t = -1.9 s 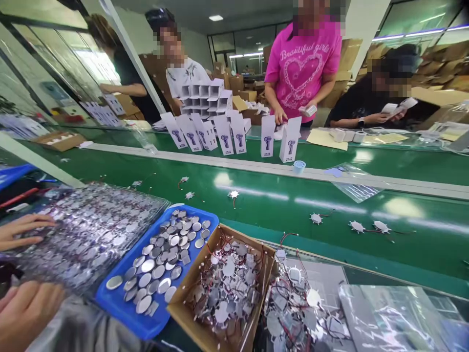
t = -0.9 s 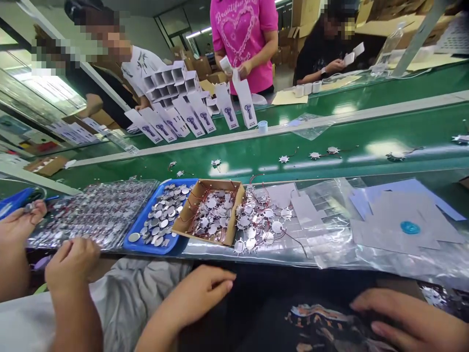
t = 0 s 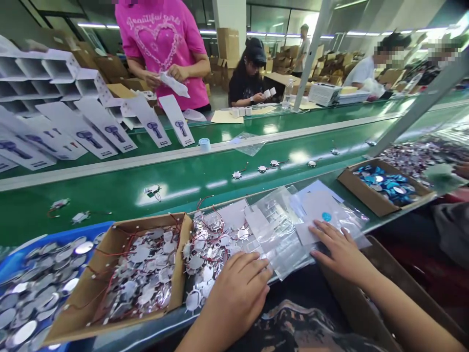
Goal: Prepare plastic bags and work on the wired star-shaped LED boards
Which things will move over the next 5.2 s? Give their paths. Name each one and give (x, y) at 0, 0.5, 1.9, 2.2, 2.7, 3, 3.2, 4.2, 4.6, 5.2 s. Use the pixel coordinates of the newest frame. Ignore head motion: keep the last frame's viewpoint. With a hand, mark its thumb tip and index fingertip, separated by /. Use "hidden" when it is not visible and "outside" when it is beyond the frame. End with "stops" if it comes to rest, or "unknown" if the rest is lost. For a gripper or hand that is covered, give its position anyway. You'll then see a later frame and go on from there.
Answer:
small blue disc: (327, 216) (327, 216) (327, 216) (325, 216) (325, 214) (339, 193) (367, 216) hidden hidden hidden
left hand: (266, 285)/(275, 275) (256, 309)/(268, 298) (314, 265)/(318, 259) (313, 266)/(317, 260) (314, 266)/(318, 259) (315, 266)/(318, 260) (314, 265)/(318, 259) (311, 258)/(312, 256) (301, 270)/(299, 267) (241, 264)/(247, 257)
right hand: (312, 250)/(307, 229) (321, 235)/(315, 221) (334, 216)/(329, 214) (333, 217)/(329, 217) (330, 210)/(328, 212) (347, 193)/(345, 195) (368, 214)/(366, 217) (367, 233)/(364, 234) unknown

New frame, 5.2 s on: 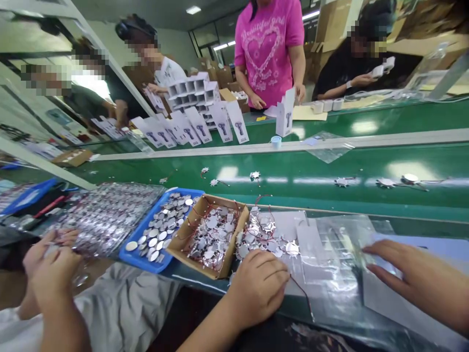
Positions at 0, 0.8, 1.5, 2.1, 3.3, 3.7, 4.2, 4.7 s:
bunch of clear plastic bags: (341, 259) (341, 259) (349, 260) (371, 259) (370, 263) (371, 256) (404, 269) (432, 288)
left hand: (283, 284)/(291, 281) (331, 324)/(335, 311) (347, 319)/(348, 301) (380, 288)/(335, 249) (345, 296)/(343, 280) (342, 295)/(342, 278) (400, 345)/(386, 293) (341, 332)/(351, 319)
right hand: (365, 266)/(357, 257) (389, 349)/(374, 303) (363, 307)/(357, 309) (423, 307)/(386, 292) (443, 294)/(408, 281) (451, 297)/(416, 282) (456, 303)/(432, 286) outside

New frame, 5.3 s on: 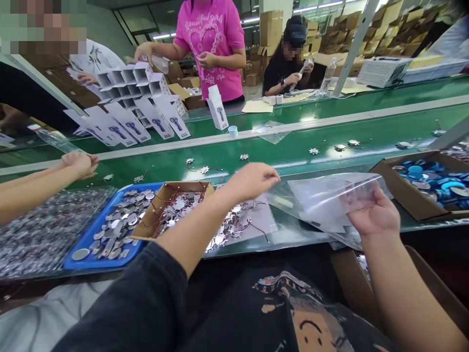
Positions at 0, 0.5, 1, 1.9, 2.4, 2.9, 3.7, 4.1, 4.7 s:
bunch of clear plastic bags: (333, 200) (398, 135) (352, 201) (336, 207) stops
single clear plastic bag: (297, 196) (271, 124) (234, 139) (282, 141) (363, 194) (321, 207) stops
wired star-shaped LED board: (244, 156) (244, 156) (244, 156) (244, 156) (244, 156) (244, 156) (244, 156) (280, 133) (278, 152)
left hand: (278, 181)/(279, 185) (232, 84)/(232, 91) (199, 98)/(202, 106) (266, 94)/(268, 100) (331, 212)/(336, 212) (287, 251)/(289, 237) (256, 162)/(254, 158) (272, 157)/(269, 154) (266, 192)/(275, 176)
right hand: (376, 191)/(374, 184) outside/(449, 116) (331, 229)/(319, 221) (316, 199)/(323, 187) (427, 202)/(378, 197) unknown

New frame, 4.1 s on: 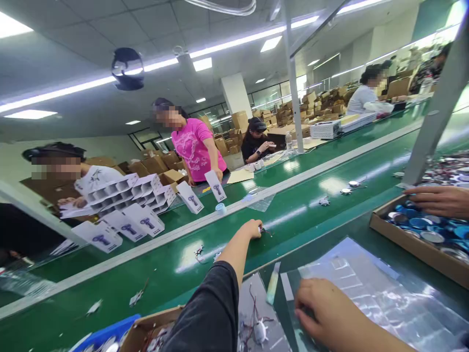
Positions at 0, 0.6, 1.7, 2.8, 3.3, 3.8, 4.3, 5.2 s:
scraper blade with pale green handle: (273, 284) (273, 284) (271, 287) outside outside outside outside outside
wired star-shaped LED board: (261, 230) (255, 329) outside outside outside outside outside outside
left hand: (266, 234)/(263, 230) (266, 323)/(272, 284) outside outside outside outside outside outside
right hand: (302, 314)/(301, 320) outside/(299, 339) (269, 289)/(273, 279) outside outside outside outside outside

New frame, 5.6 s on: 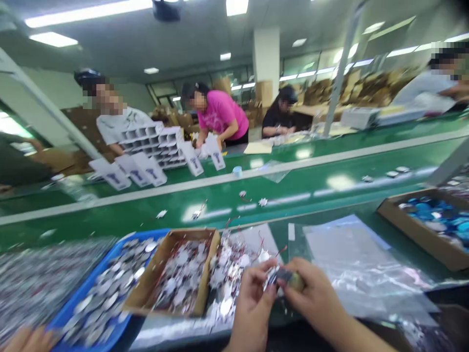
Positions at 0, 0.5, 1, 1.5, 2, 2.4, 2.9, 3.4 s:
scraper blade with pale green handle: (291, 279) (288, 304) (284, 331) (306, 251) (272, 240) (259, 285) (278, 323) (279, 322)
wired star-shaped LED board: (271, 277) (263, 276) (257, 276) (250, 276) (218, 288) (228, 308) (247, 301) (253, 301)
right hand: (282, 283)/(280, 285) (322, 260)/(310, 258) (273, 311)/(278, 313) (299, 260)/(302, 260) (261, 254)/(262, 250) (265, 286)/(262, 281) (283, 330)/(275, 325) (286, 328)/(279, 324)

